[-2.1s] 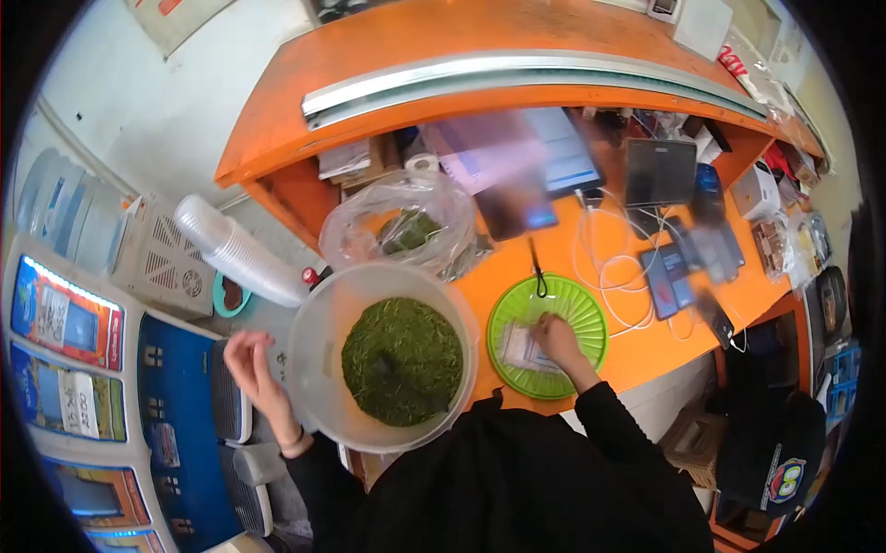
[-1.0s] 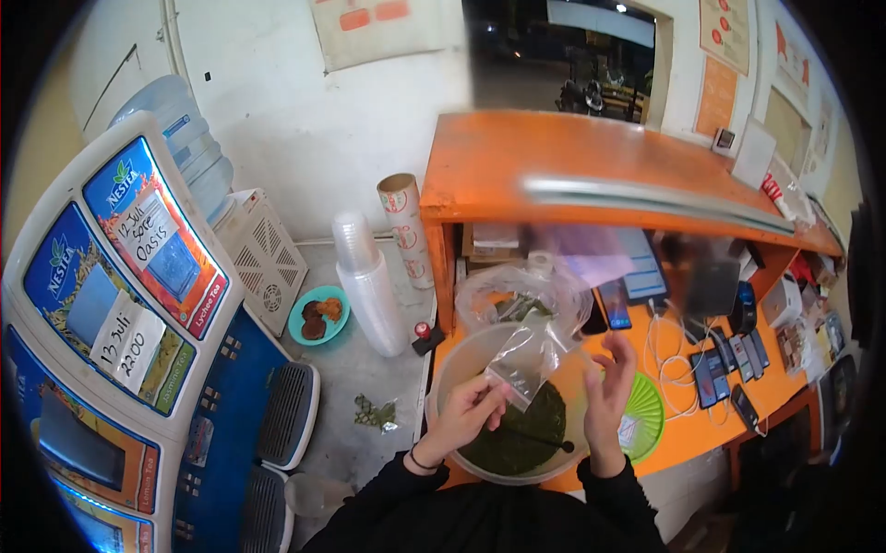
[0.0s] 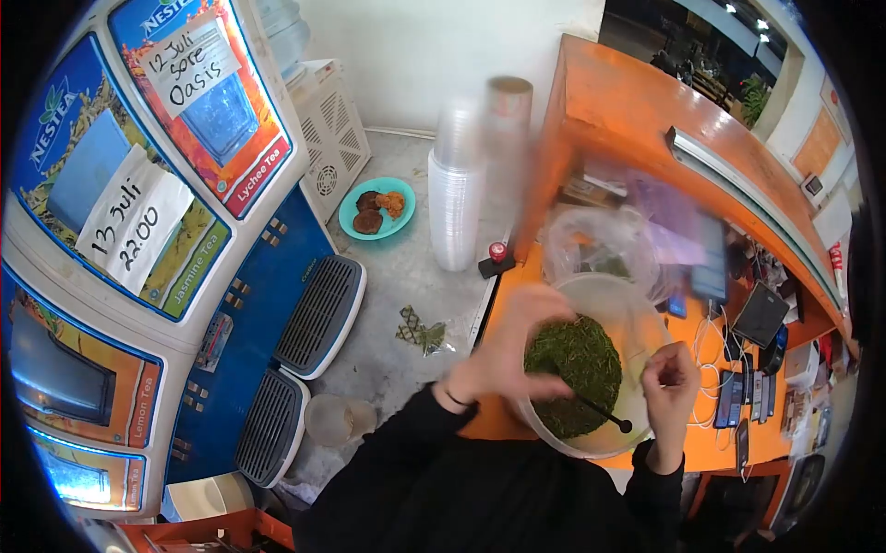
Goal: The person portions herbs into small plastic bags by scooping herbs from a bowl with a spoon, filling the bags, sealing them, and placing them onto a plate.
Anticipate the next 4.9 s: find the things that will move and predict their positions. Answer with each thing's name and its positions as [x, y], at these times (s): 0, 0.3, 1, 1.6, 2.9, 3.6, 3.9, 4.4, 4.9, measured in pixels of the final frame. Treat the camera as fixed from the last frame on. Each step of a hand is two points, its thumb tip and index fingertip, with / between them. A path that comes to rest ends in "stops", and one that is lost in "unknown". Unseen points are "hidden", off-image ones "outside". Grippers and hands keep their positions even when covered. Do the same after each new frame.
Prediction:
black plastic spoon: [584, 401] [584, 401] [584, 401] [584, 401] [584, 401] [584, 401] [584, 401] [589, 338] [610, 348]
black stamp with red knob: [497, 259] [497, 259] [548, 256] [624, 254] hidden hidden hidden hidden hidden
small clear zip bag: [642, 346] [669, 349] [699, 393] [743, 424] hidden [763, 385] [631, 352] [573, 344] [577, 340]
left hand: [571, 359]/[570, 321] [442, 335]/[437, 316] [525, 268]/[520, 238] [643, 271]/[654, 245] [746, 271]/[743, 259] [745, 395]/[801, 349] [640, 364]/[664, 288] [581, 312]/[557, 257] [601, 333]/[575, 273]
right hand: [645, 367]/[653, 368] [690, 365]/[698, 368] [710, 403]/[718, 399] [746, 433]/[751, 434] [770, 405]/[773, 407] [763, 370]/[774, 363] [709, 334]/[698, 319] [604, 377]/[599, 358] [591, 411]/[570, 404]

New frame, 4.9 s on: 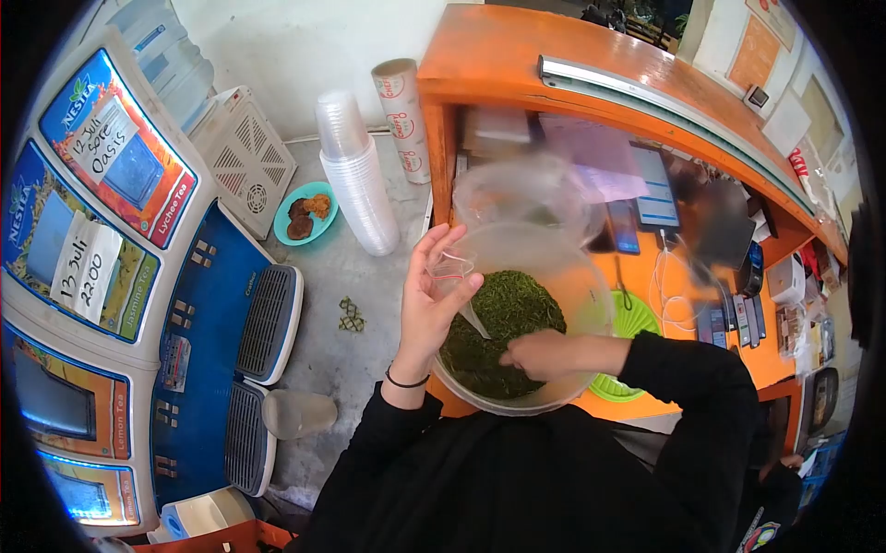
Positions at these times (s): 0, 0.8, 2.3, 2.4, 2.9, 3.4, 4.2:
black plastic spoon: [534, 296] [572, 307] [500, 365] stops
small clear zip bag: [458, 290] [464, 289] [513, 307] [514, 305] [525, 311] hidden hidden
left hand: [481, 278]/[444, 224] [482, 278]/[424, 223] [518, 337]/[510, 257] [515, 331]/[513, 264] [514, 300]/[525, 297] [547, 322]/[531, 325] [488, 294]/[484, 262]
right hand: [528, 365]/[506, 362] [593, 318]/[591, 314] [556, 293]/[549, 285] [556, 282]/[547, 277] [548, 306]/[542, 298] [572, 346]/[578, 339] [613, 314]/[623, 310]

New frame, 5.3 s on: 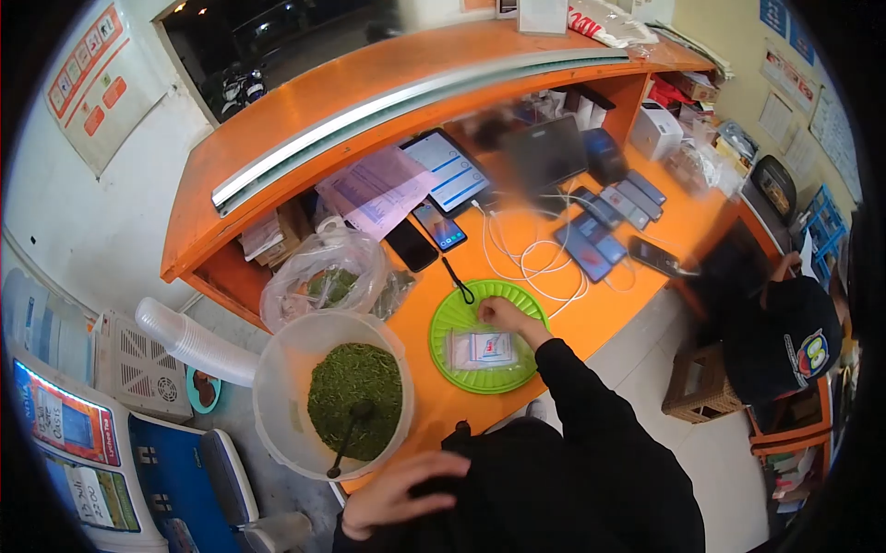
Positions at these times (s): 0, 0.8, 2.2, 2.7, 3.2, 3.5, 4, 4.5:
black plastic spoon: [347, 437] hidden hidden [342, 363] [381, 428] [363, 400] [364, 391] [405, 419]
labelled pack of zip bags: [482, 348] [498, 345] [452, 372] stops
small clear zip bag: hidden hidden [254, 498] [238, 421] [235, 416] [231, 418] [245, 414] [244, 411]
left hand: [454, 502]/[465, 468] [541, 330]/[540, 337] [270, 481]/[226, 480] [235, 411]/[218, 387] [244, 407]/[217, 385] [235, 409]/[211, 389] [259, 405]/[223, 381] [259, 404]/[224, 380]
right hand: [483, 324]/[479, 315] [552, 323]/[552, 323] [283, 446]/[280, 423] [341, 385]/[336, 383] [355, 434]/[352, 433] [330, 410]/[330, 406] [343, 392]/[334, 392] [364, 430]/[362, 426]

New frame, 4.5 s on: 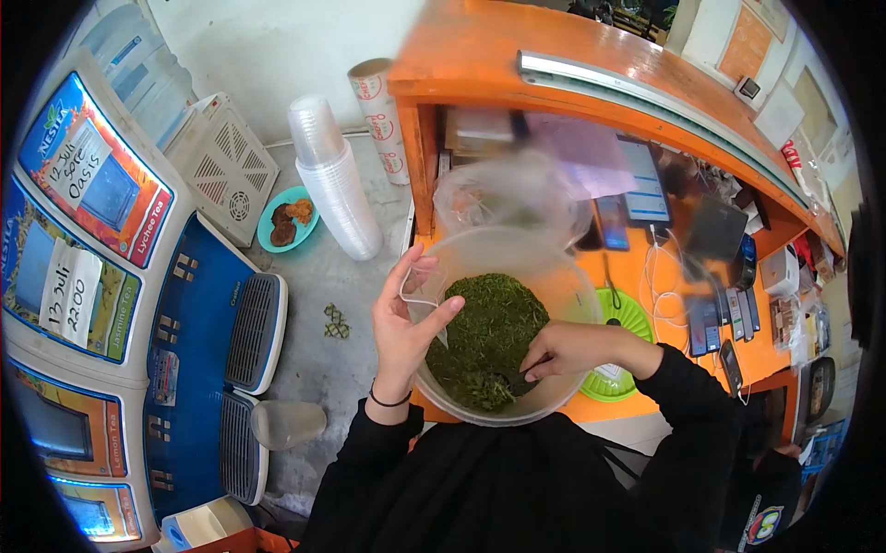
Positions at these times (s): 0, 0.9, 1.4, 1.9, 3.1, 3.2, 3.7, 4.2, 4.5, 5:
black plastic spoon: [523, 380] [538, 287] [520, 272] [492, 354] stops
labelled pack of zip bags: [609, 371] [609, 371] [609, 371] [609, 371] [609, 371] [609, 371] [609, 371] [616, 349] [668, 343] [680, 351]
small clear zip bag: [426, 297] [449, 301] [458, 316] [479, 321] [504, 357] [491, 347] hidden hidden hidden hidden
left hand: [460, 300]/[420, 246] [483, 315]/[451, 255] [492, 327]/[463, 260] [504, 336]/[469, 254] [493, 324]/[499, 323] [474, 317]/[478, 314] [456, 286]/[432, 246] [439, 294]/[418, 261] [606, 492]/[628, 459] [622, 346]/[619, 335]
right hand: [534, 381]/[524, 375] [564, 302]/[552, 287] [555, 294]/[538, 275] [524, 308]/[514, 291] [518, 331]/[519, 328] [526, 325]/[526, 323] [602, 214]/[612, 224] [588, 350]/[595, 354] [639, 341]/[641, 343] [663, 340]/[668, 336]

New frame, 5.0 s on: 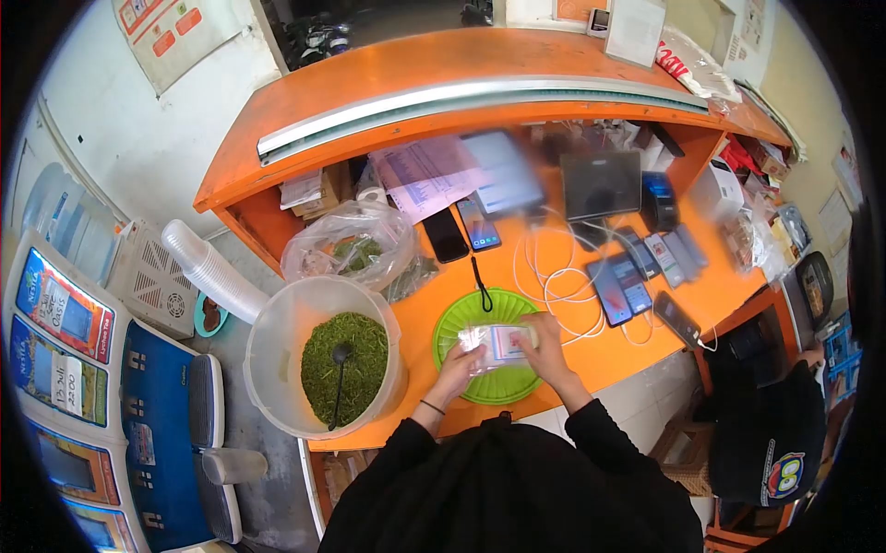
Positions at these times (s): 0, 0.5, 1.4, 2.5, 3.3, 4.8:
labelled pack of zip bags: [497, 344] [507, 328] [501, 314] [531, 309] [537, 322] [491, 324]
left hand: [482, 347]/[484, 335] [457, 327]/[491, 318] [474, 330]/[491, 319] [478, 323]/[478, 311] [490, 331]/[479, 311] [486, 391]/[487, 368]
right hand: [522, 330]/[528, 323] [533, 309]/[530, 304] [529, 290]/[529, 286] [576, 283]/[566, 287] [570, 290]/[548, 291] [529, 312]/[543, 306]

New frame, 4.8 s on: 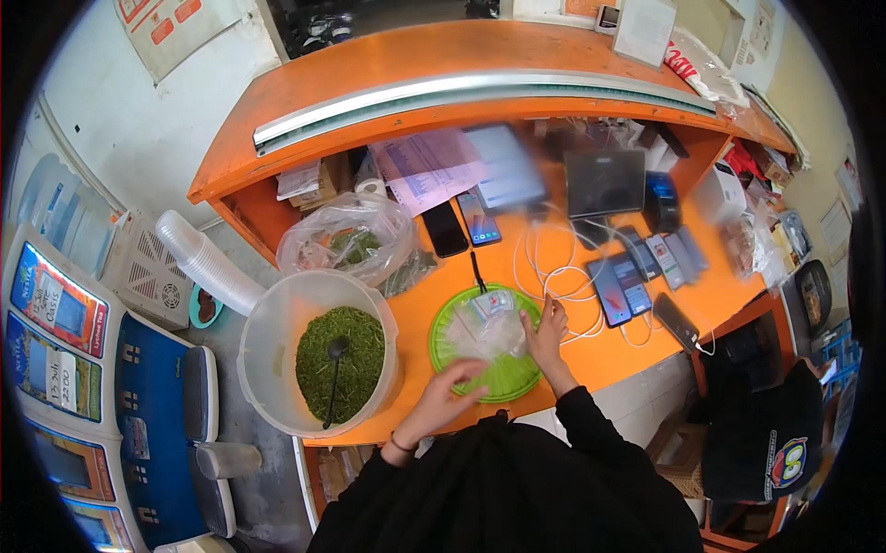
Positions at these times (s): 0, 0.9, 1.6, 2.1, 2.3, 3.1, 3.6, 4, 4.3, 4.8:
black plastic spoon: [334, 379] hidden hidden hidden hidden [310, 359] [310, 403] [298, 356] [298, 334] [261, 329]
small clear zip bag: hidden [306, 369] [254, 348] [262, 348] [273, 338] [229, 351] [229, 354] [227, 348] [232, 350] [257, 360]
left hand: [484, 392]/[485, 368] [313, 400]/[317, 389] [265, 374]/[261, 378] [275, 371]/[270, 377] [280, 370]/[273, 375] [237, 357]/[217, 308] [236, 352]/[219, 313] [233, 350]/[215, 314] [237, 352]/[218, 314] [267, 360]/[248, 323]
right hand: [528, 310]/[543, 305] [331, 390]/[326, 378] [276, 377]/[280, 370] [286, 367]/[290, 368] [287, 358]/[288, 357] [339, 382]/[333, 366] [331, 401]/[336, 398] [320, 353]/[327, 353] [321, 336]/[329, 336] [293, 331]/[290, 318]

